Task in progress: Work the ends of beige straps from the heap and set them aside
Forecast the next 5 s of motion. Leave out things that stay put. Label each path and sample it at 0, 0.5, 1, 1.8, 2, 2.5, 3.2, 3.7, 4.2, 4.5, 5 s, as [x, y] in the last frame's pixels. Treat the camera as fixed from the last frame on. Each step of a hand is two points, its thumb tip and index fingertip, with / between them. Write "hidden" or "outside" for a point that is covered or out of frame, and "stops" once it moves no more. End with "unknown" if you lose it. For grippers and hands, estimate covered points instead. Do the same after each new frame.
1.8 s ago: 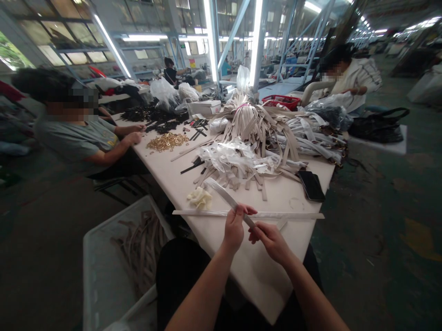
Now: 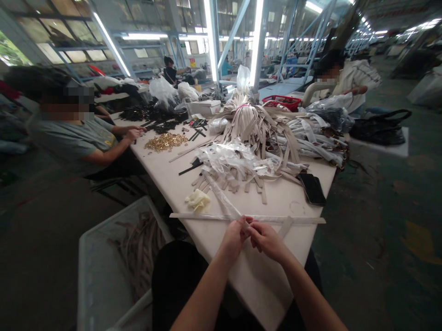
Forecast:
beige strap in clear sleeve: [243, 224] [240, 224] [238, 222] [233, 206] [234, 204] [235, 214] [243, 220] stops
beige strap: hidden hidden hidden hidden hidden hidden [258, 180] [260, 182] [347, 208] [277, 251] [265, 259]
left hand: [243, 218]/[249, 223] [237, 214]/[242, 219] [233, 212]/[238, 215] [253, 214]/[260, 215] [239, 206]/[244, 203] [183, 204]/[182, 204] [244, 215]/[247, 209] [247, 212]/[250, 204] [245, 193]/[247, 190] [239, 192]/[242, 192] [233, 191]/[232, 189]
right hand: [248, 228]/[250, 240] [248, 229]/[248, 238] [257, 234]/[256, 240] [255, 222]/[251, 221] [263, 221]/[262, 225] [301, 224]/[305, 230] [260, 184]/[263, 184] [267, 190]/[265, 186] [397, 189]/[375, 166] [254, 188]/[252, 187] [243, 195]/[243, 198]

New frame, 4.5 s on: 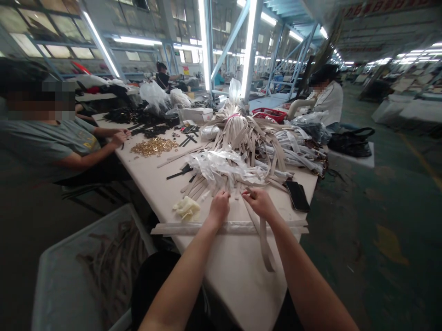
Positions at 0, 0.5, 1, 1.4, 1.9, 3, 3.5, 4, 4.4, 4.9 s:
beige strap: [267, 257] [255, 266] [251, 276] [250, 275] [251, 285] [251, 289] [243, 281] [242, 277] [243, 269] [245, 255]
clear plastic sleeve: [229, 184] [224, 187] [224, 194] [221, 196] [218, 196] [219, 198] [219, 192] [221, 193] [216, 195] [210, 189]
left hand: [230, 198]/[233, 199] [224, 198]/[223, 196] [233, 203]/[235, 204] [231, 204]/[233, 209] [228, 203]/[229, 209] [227, 203]/[229, 209] [227, 200]/[228, 203] [232, 206]/[231, 208] [225, 198]/[228, 206] [223, 199]/[225, 208]
right hand: [244, 195]/[243, 194] [234, 201]/[234, 204] [233, 204]/[234, 210] [233, 203]/[233, 213] [234, 208]/[234, 213] [234, 206]/[231, 215] [231, 216]/[231, 219] [231, 213]/[228, 216] [227, 218]/[226, 225] [225, 220]/[224, 227]

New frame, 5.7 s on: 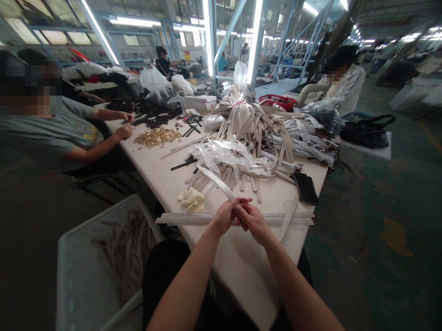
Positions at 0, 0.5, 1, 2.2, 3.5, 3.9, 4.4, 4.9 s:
beige strap: [250, 225] [241, 220] [241, 212] [244, 206] [252, 208] [235, 198] [229, 200] [235, 204]
clear plastic sleeve: [215, 181] [206, 182] [212, 179] [215, 183] [226, 182] [221, 188] [220, 195] [212, 196]
left hand: [237, 198]/[246, 200] [220, 189]/[222, 193] [228, 191]/[232, 200] [239, 195]/[244, 202] [261, 209]/[267, 201] [194, 161]/[196, 159] [192, 169]/[188, 159] [248, 206]/[244, 207]
right hand: [238, 207]/[236, 213] [235, 218]/[234, 226] [239, 217]/[239, 226] [246, 214]/[243, 221] [258, 217]/[253, 221] [271, 223]/[270, 232] [256, 214]/[257, 223] [259, 216]/[264, 227]

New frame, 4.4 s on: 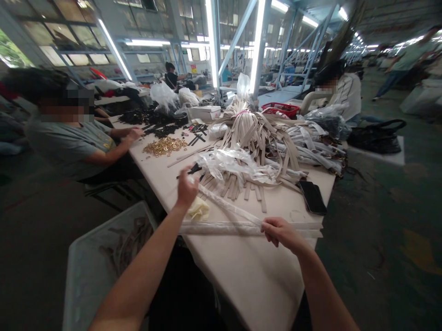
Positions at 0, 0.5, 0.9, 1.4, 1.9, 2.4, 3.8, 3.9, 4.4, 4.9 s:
beige strap: [233, 210] [240, 212] [239, 210] [237, 201] [235, 211] [240, 225] stops
beige strap: hidden hidden hidden hidden hidden [275, 192] [249, 220] [243, 218] [248, 300] [264, 278]
clear plastic sleeve: [224, 204] [217, 204] [219, 202] [223, 197] [240, 212] [245, 225] stops
left hand: [197, 178]/[193, 168] [252, 215]/[249, 216] [254, 214]/[252, 214] [246, 203]/[252, 197] [188, 206]/[196, 201] [213, 235]/[223, 221] [212, 198]/[220, 201] [179, 195]/[189, 196] [236, 205]/[240, 214] [224, 194]/[222, 189]
right hand: [261, 224]/[262, 233] [263, 226]/[269, 237] [270, 222]/[266, 218] [269, 208]/[268, 205] [311, 220]/[306, 218] [278, 200]/[275, 198] [261, 227]/[262, 231] [267, 229]/[270, 234] [243, 209]/[237, 206] [255, 201]/[253, 202]

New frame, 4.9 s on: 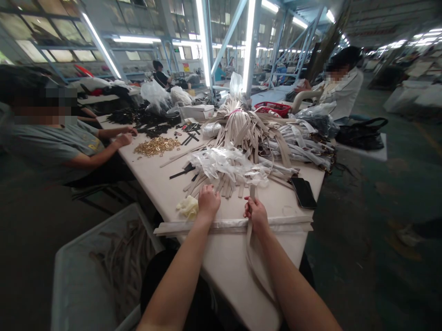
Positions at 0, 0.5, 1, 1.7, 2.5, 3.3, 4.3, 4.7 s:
beige strap: [257, 274] [258, 277] [256, 272] [258, 270] [255, 271] [268, 284] [272, 277] [271, 281]
clear plastic sleeve: hidden hidden [227, 166] [231, 167] [221, 186] [215, 180] [224, 211] [224, 211]
left hand: [217, 193]/[216, 188] [212, 192]/[213, 191] [227, 173]/[228, 165] [223, 175]/[228, 171] [216, 210]/[220, 209] [200, 170]/[200, 170] [242, 223]/[243, 226] [239, 221]/[238, 225]
right hand: [248, 199]/[246, 200] [247, 200]/[245, 200] [247, 200]/[245, 200] [248, 198]/[246, 199] [242, 211]/[239, 197] [254, 216]/[252, 217] [241, 221]/[241, 231] [241, 226]/[242, 229]

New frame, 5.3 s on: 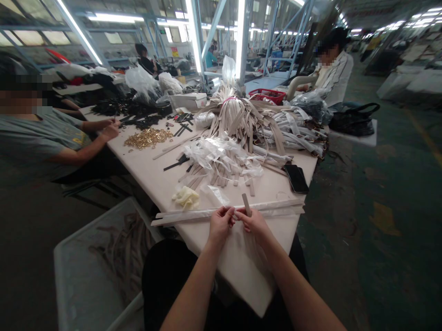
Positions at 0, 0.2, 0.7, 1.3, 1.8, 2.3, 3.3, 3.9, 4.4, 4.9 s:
beige strap: [262, 260] [262, 259] [261, 259] [261, 259] [261, 257] [262, 258] [262, 244] [260, 230] [257, 224] [265, 220]
clear plastic sleeve: [218, 196] [217, 195] [214, 199] [213, 200] [211, 199] [211, 198] [219, 193] [206, 190] [206, 188] [224, 189]
left hand: [235, 209]/[234, 211] [235, 211]/[234, 210] [234, 211]/[233, 207] [235, 211]/[233, 214] [225, 206]/[226, 212] [230, 209]/[229, 214] [237, 212]/[236, 219] [228, 203]/[228, 208] [237, 204]/[236, 208] [255, 205]/[252, 209]
right hand: [236, 213]/[237, 214] [235, 215]/[238, 217] [236, 217]/[236, 211] [236, 213]/[236, 214] [242, 213]/[235, 226] [235, 221]/[233, 234] [242, 223]/[238, 232] [247, 223]/[247, 230] [253, 221]/[251, 229] [264, 219]/[259, 226]

